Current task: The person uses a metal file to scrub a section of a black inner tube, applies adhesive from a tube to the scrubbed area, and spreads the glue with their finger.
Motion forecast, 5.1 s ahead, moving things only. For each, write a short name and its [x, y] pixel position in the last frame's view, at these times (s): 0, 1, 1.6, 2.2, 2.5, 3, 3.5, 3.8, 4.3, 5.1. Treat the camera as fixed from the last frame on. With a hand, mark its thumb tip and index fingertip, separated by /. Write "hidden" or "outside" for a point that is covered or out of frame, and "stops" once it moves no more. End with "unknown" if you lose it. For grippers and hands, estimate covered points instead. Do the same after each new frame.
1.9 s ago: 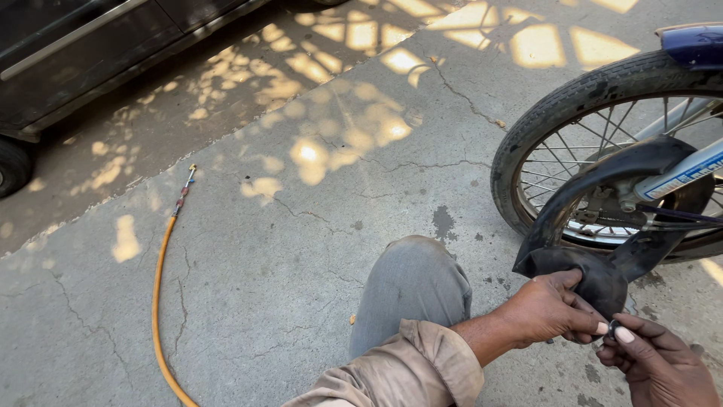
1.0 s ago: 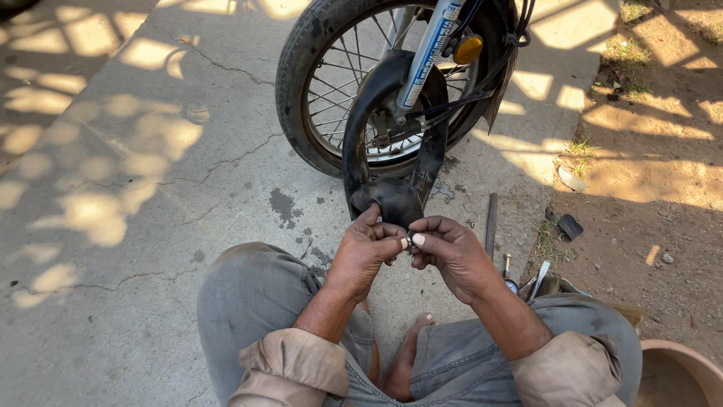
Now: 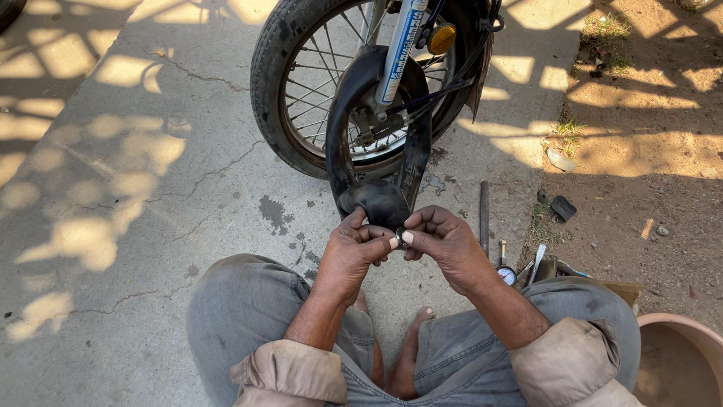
black rubber inner tube: [378, 200] [379, 201] [385, 203] [379, 198] [381, 199] [381, 199] [382, 201] [380, 201] [379, 203] [389, 211]
small round black and blue tire patch: [400, 239] [400, 235] [406, 237] [410, 232] [408, 235] [405, 238] [406, 239] [406, 238] [403, 238] [415, 242]
left hand: [392, 240]/[366, 207] [387, 241]/[361, 206] [394, 241]/[362, 207] [393, 236]/[359, 207] [400, 240]/[360, 209] [399, 237]/[363, 204] [396, 236]/[364, 209] [399, 236]/[364, 208] [395, 240]/[368, 209] [409, 241]/[395, 231]
right hand: [409, 234]/[408, 225] [595, 171]/[609, 153] [439, 219]/[430, 211] [422, 234]/[417, 226] [418, 234]/[415, 222] [414, 233]/[409, 232] [410, 234]/[408, 232] [410, 234]/[409, 231] [414, 234]/[412, 227] [431, 245]/[424, 239]

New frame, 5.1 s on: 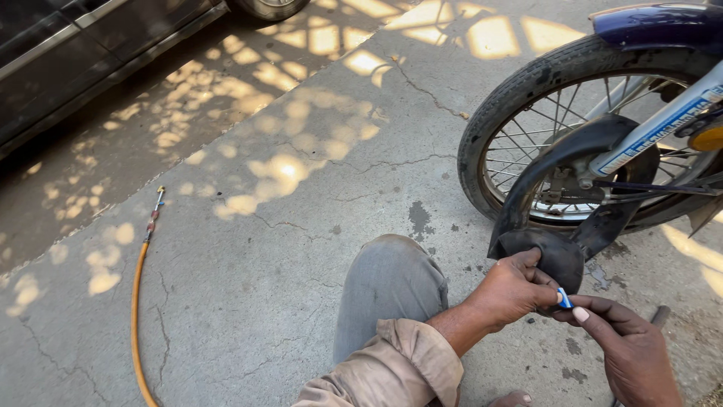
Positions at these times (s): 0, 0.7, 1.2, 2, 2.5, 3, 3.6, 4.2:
black rubber inner tube: [550, 254] [549, 256] [551, 256] [544, 255] [547, 253] [519, 238] [526, 239] [527, 244]
small round black and blue tire patch: [564, 298] [564, 301] [565, 299] [563, 295] [572, 293] [543, 277] [543, 280] [556, 278]
left hand: [560, 293]/[546, 277] [559, 299]/[551, 265] [561, 296]/[537, 255] [558, 296]/[545, 280] [566, 294]/[550, 272] [532, 275]/[507, 237] [539, 277]/[507, 237] [535, 275]/[503, 248]
right hand: [582, 312]/[572, 302] [685, 304]/[679, 305] [598, 315]/[607, 303] [564, 317]/[569, 300] [568, 304]/[575, 290] [556, 296]/[562, 285] [551, 290]/[560, 280] [558, 291]/[567, 283]

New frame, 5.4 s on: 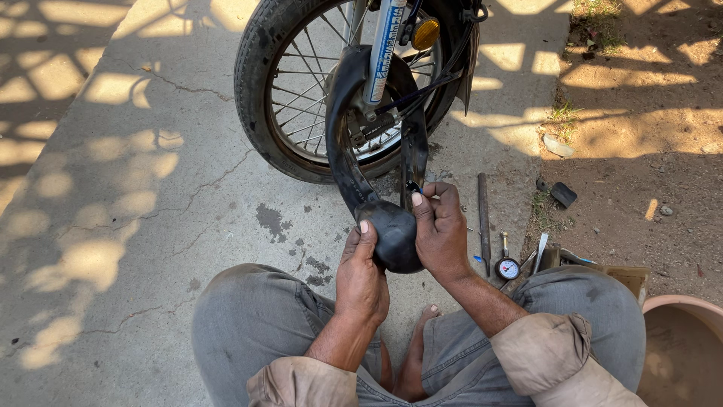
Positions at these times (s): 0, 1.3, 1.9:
black rubber inner tube: [391, 230] [375, 219] [376, 220]
small round black and blue tire patch: [415, 190] [393, 239] [390, 241]
right hand: [416, 198]/[423, 193] [404, 243]/[404, 240] [401, 243]/[401, 241]

